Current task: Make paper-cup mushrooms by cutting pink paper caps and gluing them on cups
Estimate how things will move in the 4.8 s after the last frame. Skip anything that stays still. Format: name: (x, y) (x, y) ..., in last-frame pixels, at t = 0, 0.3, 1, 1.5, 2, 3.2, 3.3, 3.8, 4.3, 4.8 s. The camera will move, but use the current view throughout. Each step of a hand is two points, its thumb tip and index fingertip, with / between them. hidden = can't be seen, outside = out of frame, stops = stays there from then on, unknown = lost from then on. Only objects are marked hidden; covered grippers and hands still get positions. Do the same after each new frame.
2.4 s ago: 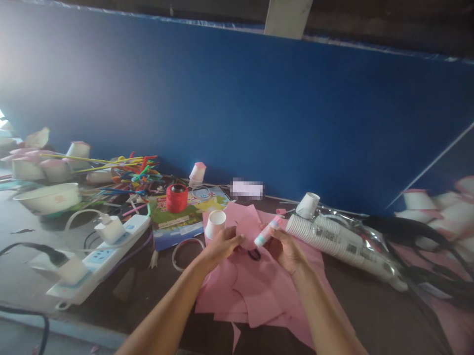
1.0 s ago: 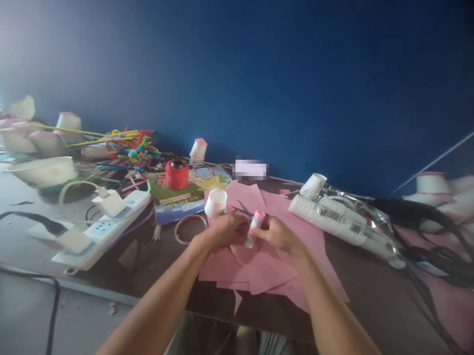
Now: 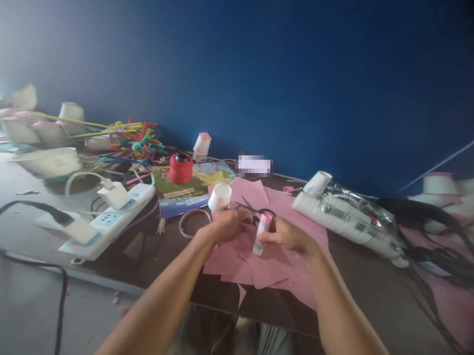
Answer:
pink and white glue stick: (262, 234) (262, 224) (259, 229) (263, 222) (273, 218) (290, 195) (290, 196) (282, 184) (276, 180) (272, 176)
round pink paper cap: (248, 245) (247, 243) (247, 244) (247, 244) (249, 243) (249, 242) (248, 243) (245, 242) (251, 229) (254, 226)
left hand: (243, 226)/(252, 225) (246, 226)/(251, 225) (244, 226)/(251, 224) (246, 225)/(251, 224) (246, 227)/(251, 224) (248, 228)/(248, 222) (247, 233)/(248, 224) (238, 224)/(242, 227) (242, 217)/(244, 219) (245, 212)/(245, 214)
right hand: (258, 235)/(259, 233) (259, 224)/(259, 225) (256, 231)/(257, 231) (261, 224)/(261, 226) (269, 219)/(266, 220) (290, 198)/(294, 189) (287, 202)/(290, 191) (279, 188)/(278, 182) unknown

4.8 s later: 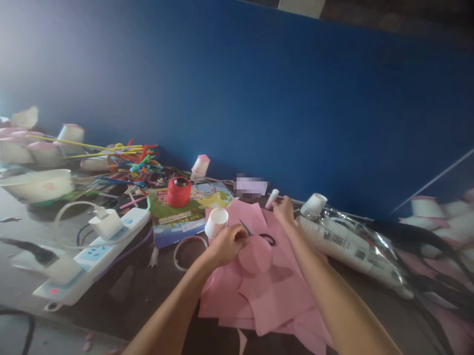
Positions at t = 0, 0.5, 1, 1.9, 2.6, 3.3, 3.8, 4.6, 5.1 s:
round pink paper cap: (256, 255) (263, 251) (264, 232) (265, 229) (260, 230) (260, 233) (262, 230) (265, 235) (268, 241)
left hand: (246, 239)/(246, 241) (251, 239)/(246, 243) (254, 236)/(250, 243) (259, 232)/(253, 242) (263, 237)/(253, 246) (267, 241)/(261, 246) (261, 240)/(255, 243) (263, 244)/(261, 253) (271, 252)/(264, 258)
right hand: (275, 199)/(278, 197) (268, 243)/(275, 254) (273, 235)/(277, 246) (270, 234)/(269, 244) (266, 238)/(265, 242) (266, 239)/(266, 248) (274, 233)/(271, 241) (284, 242)/(276, 227) (300, 230)/(273, 221)

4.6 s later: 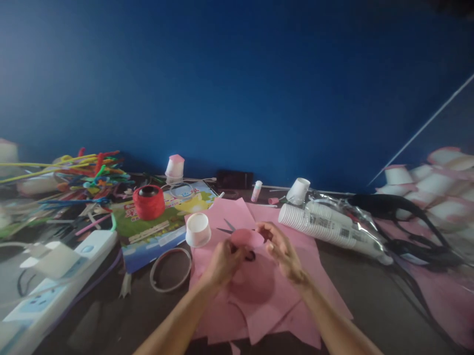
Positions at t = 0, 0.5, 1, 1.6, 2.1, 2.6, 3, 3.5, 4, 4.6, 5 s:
pink and white glue stick: (256, 191) (256, 191) (256, 191) (256, 191) (256, 191) (256, 191) (256, 191) (255, 192) (263, 182) (276, 215) (268, 221)
round pink paper cap: (247, 239) (247, 240) (251, 244) (275, 230) (276, 228) (271, 232) (262, 243) stops
white paper cup: (198, 230) (198, 230) (198, 230) (196, 231) (222, 234) (238, 256) (239, 257) (237, 252) stops
left hand: (248, 246)/(247, 255) (255, 255)/(250, 261) (258, 262)/(253, 264) (198, 238)/(182, 210) (231, 244)/(220, 218) (246, 275)/(241, 246) (244, 279)/(240, 245) (241, 272)/(238, 243) (243, 275)/(239, 246) (240, 272)/(236, 245) (241, 272)/(236, 245)
right hand: (267, 243)/(258, 226) (282, 227)/(255, 220) (261, 238)/(245, 226) (287, 219)/(273, 219) (285, 218)/(273, 220) (273, 225)/(268, 227) (263, 233)/(265, 221) (253, 195)/(258, 195) (254, 185)/(256, 183) (278, 217)/(280, 194) (275, 223)/(272, 207)

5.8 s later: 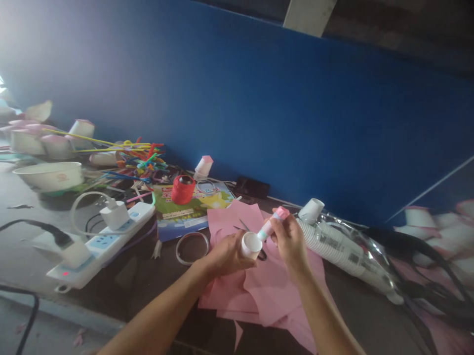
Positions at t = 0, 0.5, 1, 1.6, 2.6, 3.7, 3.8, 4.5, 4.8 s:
pink and white glue stick: (273, 224) (260, 223) (269, 222) (269, 224) (283, 224) (285, 226) (288, 225) (275, 231) (283, 232)
right hand: (273, 218)/(271, 214) (261, 222)/(257, 219) (271, 218)/(270, 212) (270, 220)/(272, 219) (284, 214)/(281, 215) (278, 220)/(281, 222) (281, 218)/(282, 221) (268, 224)/(273, 229) (278, 218)/(278, 227)

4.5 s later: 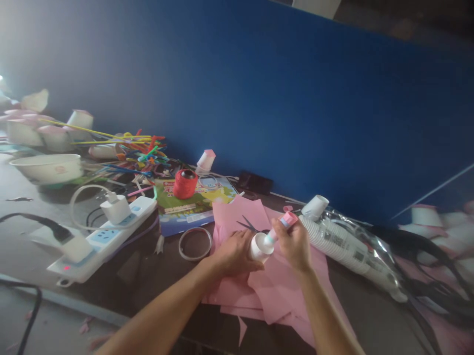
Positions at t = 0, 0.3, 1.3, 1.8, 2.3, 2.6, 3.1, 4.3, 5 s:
pink and white glue stick: (281, 228) (289, 229) (282, 232) (283, 234) (271, 234) (276, 239) (268, 235) (274, 220) (268, 232)
right hand: (273, 220)/(278, 225) (284, 214)/(283, 224) (282, 219)/(279, 231) (271, 234)/(275, 238) (268, 234)/(268, 230) (271, 231)/(271, 236) (261, 235)/(259, 236) (266, 218)/(266, 219) (268, 227)/(265, 232)

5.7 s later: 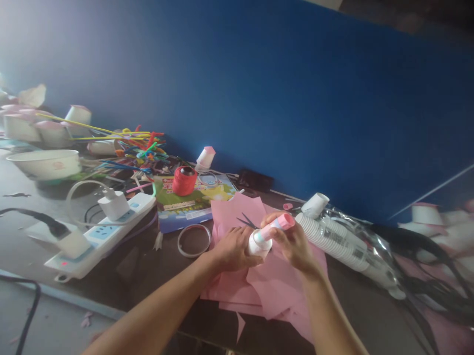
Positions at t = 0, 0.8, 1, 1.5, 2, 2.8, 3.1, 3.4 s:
pink and white glue stick: (274, 229) (297, 210) (296, 213) (292, 212) (286, 199) (276, 195) stops
right hand: (267, 231)/(267, 230) (304, 205)/(298, 203) (305, 206)/(295, 206) (298, 209)/(294, 208) (280, 200)/(283, 198) (280, 204)/(281, 202) (279, 237)/(280, 225) (279, 238)/(279, 227)

